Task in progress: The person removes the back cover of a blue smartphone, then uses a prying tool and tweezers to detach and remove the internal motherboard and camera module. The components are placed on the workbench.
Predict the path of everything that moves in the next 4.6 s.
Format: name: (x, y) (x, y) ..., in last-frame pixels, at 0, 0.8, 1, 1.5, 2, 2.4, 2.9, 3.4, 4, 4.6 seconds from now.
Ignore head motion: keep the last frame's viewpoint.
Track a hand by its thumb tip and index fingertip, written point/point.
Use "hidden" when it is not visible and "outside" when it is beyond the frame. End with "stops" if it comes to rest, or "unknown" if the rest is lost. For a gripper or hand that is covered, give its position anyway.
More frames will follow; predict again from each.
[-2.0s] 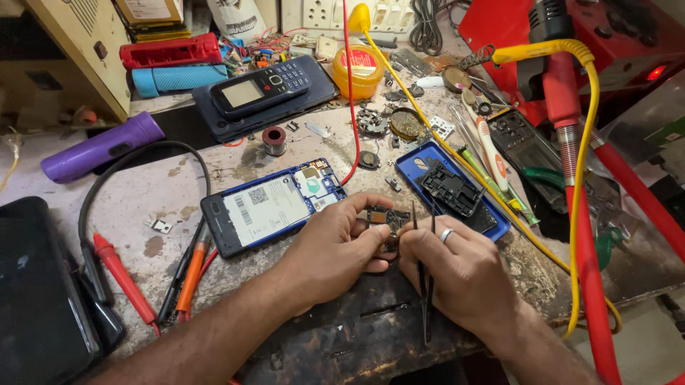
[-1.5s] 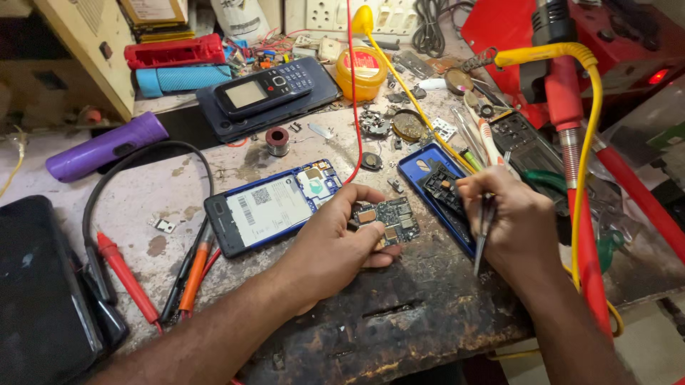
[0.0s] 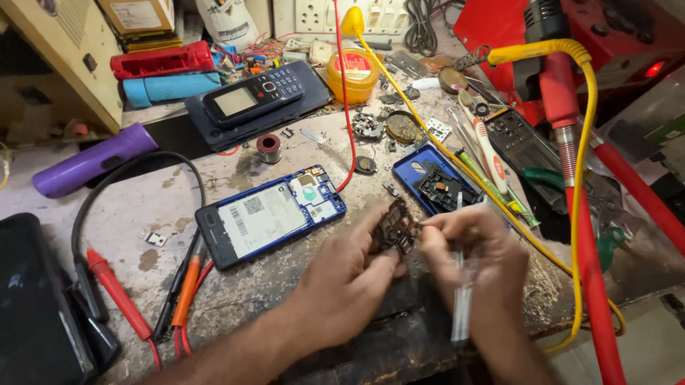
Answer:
phone motherboard: (394, 227) (371, 236) (371, 239) (372, 246) stops
metal tweezers: (464, 273) (506, 233) (498, 235) (491, 239) (485, 242) (486, 165) (439, 172) (444, 164) stops
small camera module with flex connector: (441, 187) (441, 187) (441, 187) (441, 187) (441, 187) (441, 187) (441, 187) (427, 195) (384, 216) (381, 210)
left hand: (392, 256)/(404, 216) (363, 241)/(359, 192) (367, 240)/(360, 200) (377, 232)/(380, 213) (371, 224)/(379, 217) (375, 227)/(377, 203) (373, 225)/(373, 211) (367, 224)/(367, 209) (369, 220)/(371, 212) (373, 219)/(376, 210)
right hand: (428, 231)/(442, 233) (468, 209)/(483, 211) (474, 204)/(490, 204) (459, 208)/(471, 206) (445, 207)/(436, 181) (468, 176)/(494, 162) (453, 190)/(459, 178) (440, 204)/(439, 192) (397, 229)/(385, 212) (393, 228)/(382, 211)

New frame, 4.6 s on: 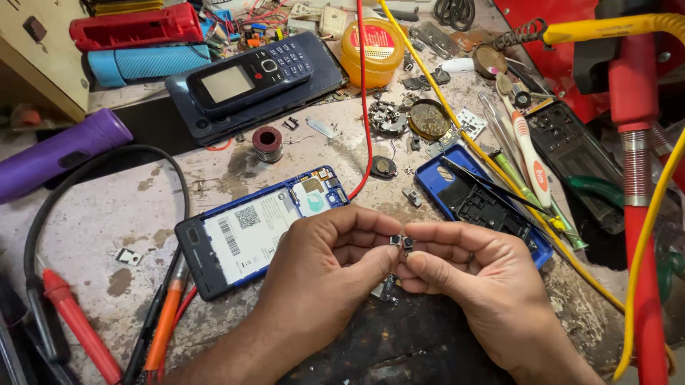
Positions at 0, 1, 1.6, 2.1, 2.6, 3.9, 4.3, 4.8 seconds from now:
left hand: (396, 252)/(399, 237) (395, 258)/(386, 234) (391, 258)/(379, 218) (392, 259)/(375, 214) (390, 257)/(375, 211) (389, 280)/(417, 224) (353, 273)/(370, 249) (267, 171)/(226, 176)
right hand: (418, 258)/(404, 232) (422, 260)/(413, 236) (422, 264)/(411, 236) (421, 262)/(416, 235) (422, 263)/(413, 229) (419, 266)/(410, 246) (498, 225)/(505, 207) (367, 336)/(405, 249)

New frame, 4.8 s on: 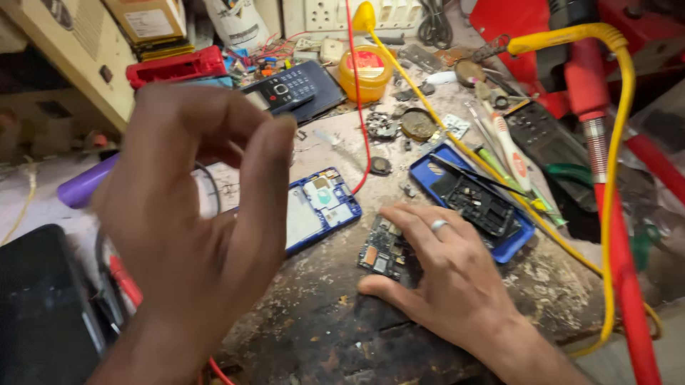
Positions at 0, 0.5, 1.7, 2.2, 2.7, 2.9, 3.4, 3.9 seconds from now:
metal tweezers: (479, 178) (479, 178) (479, 178) (479, 178) (470, 167) (467, 171) (465, 177) (465, 177)
opened blue smartphone body: (296, 217) (296, 217) (338, 205) (346, 211) (359, 250) (370, 260) (365, 255) (359, 252)
left hand: (286, 125)/(264, 131) (334, 181)/(325, 171) (356, 239)/(342, 153) (362, 242)/(349, 154) (376, 285)/(362, 200) (379, 295)/(378, 215) (381, 302)/(379, 207) (376, 302)/(374, 212)
right hand: (366, 281)/(389, 208) (487, 198)/(489, 184) (444, 243)/(431, 237) (438, 245)/(425, 231) (493, 175)/(496, 161) (485, 190)/(493, 175) (426, 244)/(428, 226) (442, 215)/(442, 201)

